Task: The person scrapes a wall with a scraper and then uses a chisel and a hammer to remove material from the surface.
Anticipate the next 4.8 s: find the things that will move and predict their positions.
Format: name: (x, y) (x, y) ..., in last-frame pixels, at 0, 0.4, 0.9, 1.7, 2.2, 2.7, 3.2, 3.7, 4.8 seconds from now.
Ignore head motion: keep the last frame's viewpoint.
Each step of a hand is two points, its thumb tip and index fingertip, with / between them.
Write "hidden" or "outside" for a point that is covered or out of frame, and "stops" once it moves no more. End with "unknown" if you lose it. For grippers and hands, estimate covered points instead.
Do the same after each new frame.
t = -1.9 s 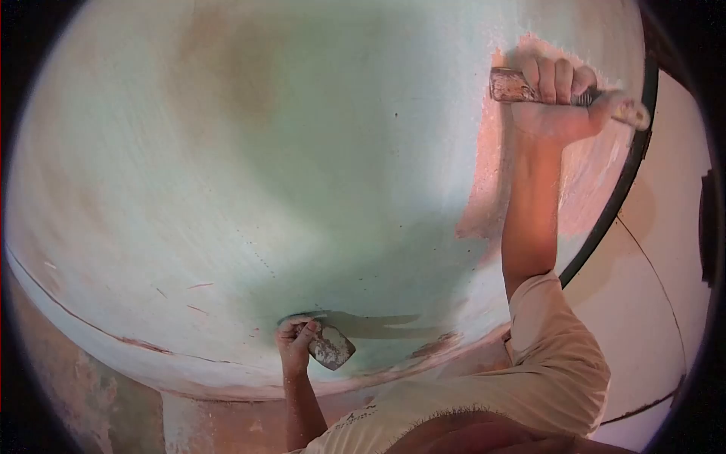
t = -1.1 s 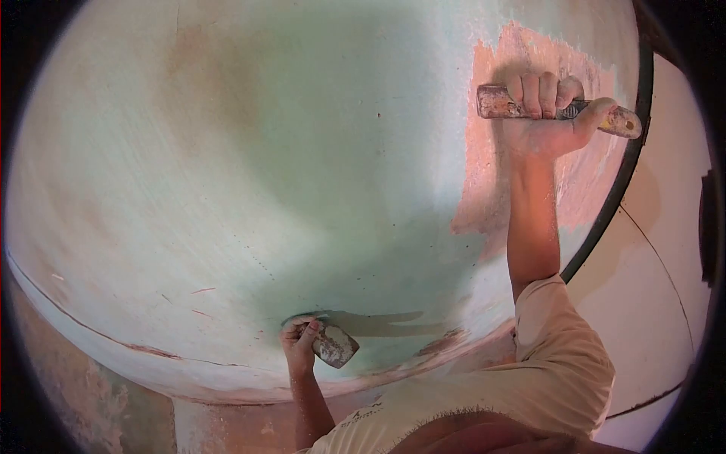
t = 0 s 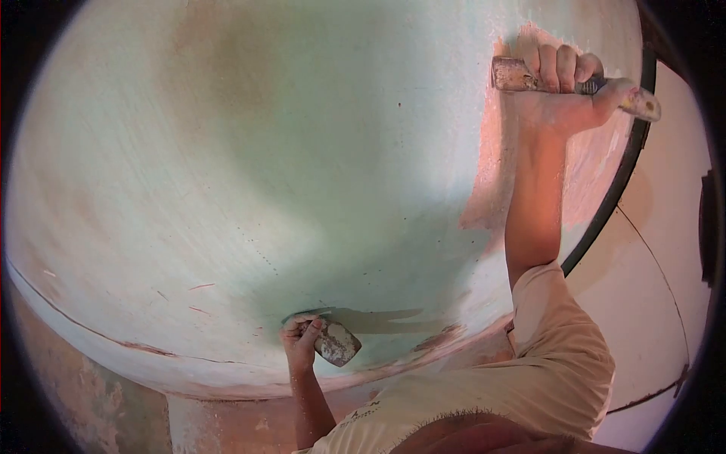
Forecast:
narrow scraper with black and yellow handle: (573, 84) (573, 96) (566, 104) (566, 105) (569, 116) (574, 79) (573, 97) (569, 116) (567, 101)
right hand: (640, 92)/(579, 83) (640, 106)/(577, 95) (634, 120)/(572, 110) (635, 129)/(572, 110) (632, 129)/(569, 121) (635, 70)/(574, 78) (633, 99)/(575, 100) (630, 141)/(574, 123) (635, 133)/(573, 110)

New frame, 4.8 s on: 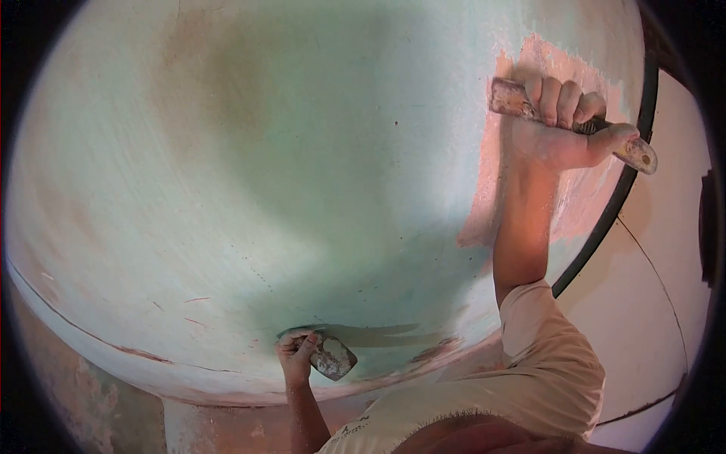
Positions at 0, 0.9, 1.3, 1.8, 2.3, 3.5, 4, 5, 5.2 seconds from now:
narrow scraper with black and yellow handle: (572, 119) (577, 96) (572, 104) (572, 96) (571, 106) (580, 100) (577, 85) (582, 75) (584, 79)
right hand: (640, 153)/(577, 128) (652, 116)/(584, 101) (645, 138)/(582, 110) (645, 127)/(584, 104) (640, 137)/(582, 114) (644, 113)/(583, 101) (642, 98)/(586, 86) (644, 86)/(590, 75) (644, 92)/(591, 81)

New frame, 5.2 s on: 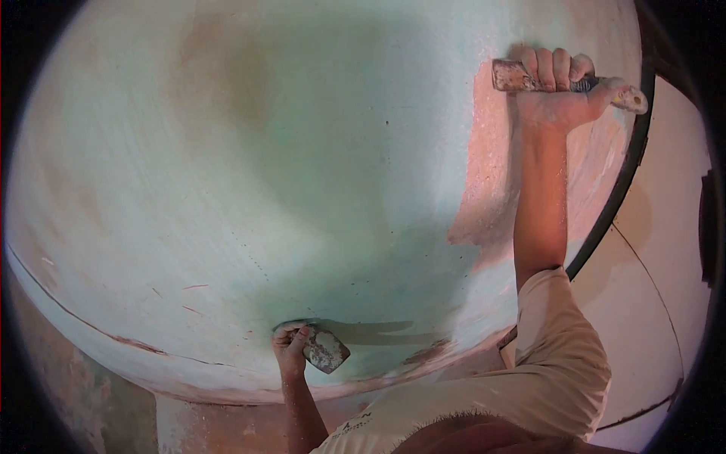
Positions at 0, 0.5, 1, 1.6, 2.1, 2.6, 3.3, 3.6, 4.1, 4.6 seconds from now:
narrow scraper with black and yellow handle: (569, 83) (570, 78) (562, 77) (555, 173) (472, 327) (489, 343) (478, 346) (471, 335) (473, 321) (475, 317)
wide paint-stained putty knife: (318, 346) (318, 345) (336, 344) (335, 351) (396, 369) (430, 359) (410, 368) (430, 380) (442, 368) (443, 364)
left hand: (304, 329)/(301, 326) (303, 328)/(301, 325) (318, 328)/(315, 324) (322, 336)/(319, 331) (394, 354)/(397, 347) (434, 356)/(433, 343) (424, 348)/(429, 349) (461, 357)/(460, 361) (474, 341)/(470, 353) (478, 343)/(469, 355)
right hand: (629, 94)/(576, 84) (625, 79)/(571, 75) (616, 79)/(567, 74) (575, 164)/(533, 201) (470, 337)/(466, 335) (494, 347)/(493, 337) (481, 340)/(475, 343) (470, 321)/(469, 317) (472, 299)/(469, 301) (469, 294)/(470, 298)

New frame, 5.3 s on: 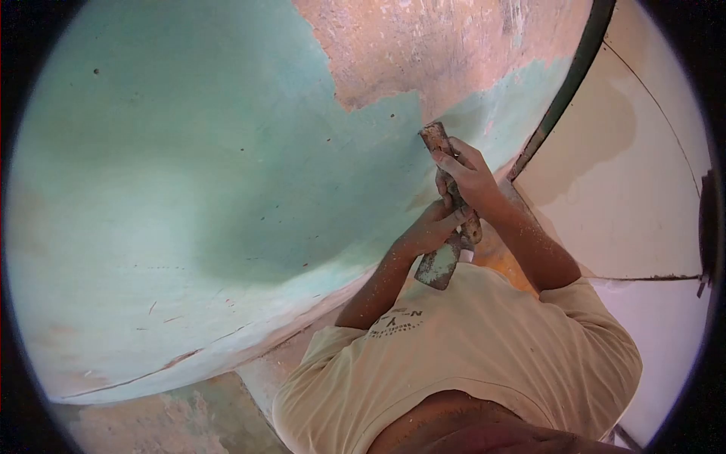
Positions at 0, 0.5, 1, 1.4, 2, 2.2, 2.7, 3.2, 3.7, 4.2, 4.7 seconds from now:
wide paint-stained putty knife: (442, 250) (439, 257) (438, 257) (432, 254) (445, 245) (443, 243) (444, 248) (439, 249) (440, 249) (422, 252) (315, 278)
left hand: (468, 206)/(474, 209) (465, 212)/(471, 215) (464, 212)/(471, 217) (461, 212)/(470, 217) (462, 216)/(468, 216) (461, 214)/(466, 215) (464, 218)/(466, 222) (464, 217)/(466, 223) (466, 219)/(469, 223) (457, 222)/(456, 219) (313, 253)/(329, 228)
right hand: (436, 153)/(435, 156) (440, 157)/(439, 159) (436, 152)/(435, 158) (434, 149)/(434, 155) (435, 148)/(434, 154) (432, 139)/(431, 147) (436, 147)/(431, 151) (434, 142)/(426, 140) (436, 144)/(431, 146) (427, 152)/(422, 154) (423, 143)/(416, 147)

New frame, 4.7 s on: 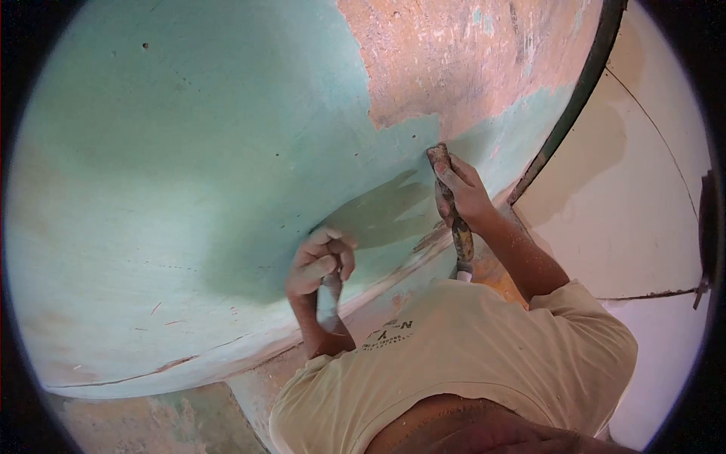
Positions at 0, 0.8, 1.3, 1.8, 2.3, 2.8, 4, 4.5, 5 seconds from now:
narrow scraper with black and yellow handle: (451, 204) (446, 208) (442, 211) (441, 213) (437, 217) (439, 216) (442, 215) (441, 199) (439, 253)
wide paint-stained putty knife: (330, 288) (334, 288) (338, 286) (335, 288) (337, 287) (337, 287) (338, 290) (342, 287) (348, 287)
left hand: (331, 263)/(346, 240) (333, 265)/(349, 247) (338, 262)/(352, 244) (335, 261)/(350, 245) (336, 262)/(352, 245) (335, 261)/(351, 246) (339, 261)/(355, 244) (347, 255)/(357, 240) (352, 249)/(363, 242)
right hand: (439, 164)/(431, 167) (436, 171)/(428, 175) (428, 170)/(421, 177) (430, 173)/(425, 182) (428, 178)/(422, 188) (430, 177)/(424, 187) (432, 172)/(423, 181) (434, 148)/(420, 157) (428, 208)/(421, 218)

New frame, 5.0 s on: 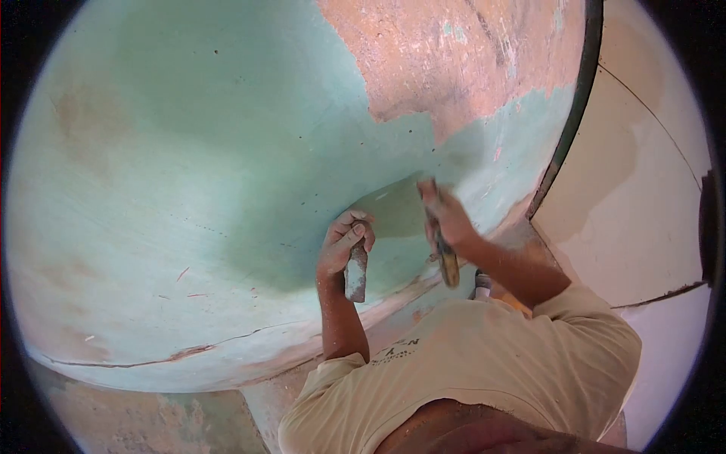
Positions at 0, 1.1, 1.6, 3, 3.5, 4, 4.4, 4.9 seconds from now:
narrow scraper with black and yellow handle: (439, 233) (465, 207) (463, 189) (450, 163) (462, 184) (464, 183) (485, 198) (474, 184)
wide paint-stained putty knife: (357, 260) (457, 235) (465, 217) (460, 191) (453, 216) (458, 217) (458, 225) (463, 240)
left hand: (361, 225)/(371, 221) (458, 181)/(473, 197) (454, 164)/(469, 177) (444, 139)/(463, 154) (456, 168)/(466, 180) (454, 169)/(463, 183) (462, 177)/(467, 183) (484, 189)/(478, 197)
right hand: (426, 191)/(423, 203) (467, 207)/(454, 207) (465, 196)/(453, 192) (452, 175)/(442, 182) (460, 179)/(450, 185) (464, 184)/(455, 180) (473, 182)/(464, 187) (460, 167)/(456, 165)

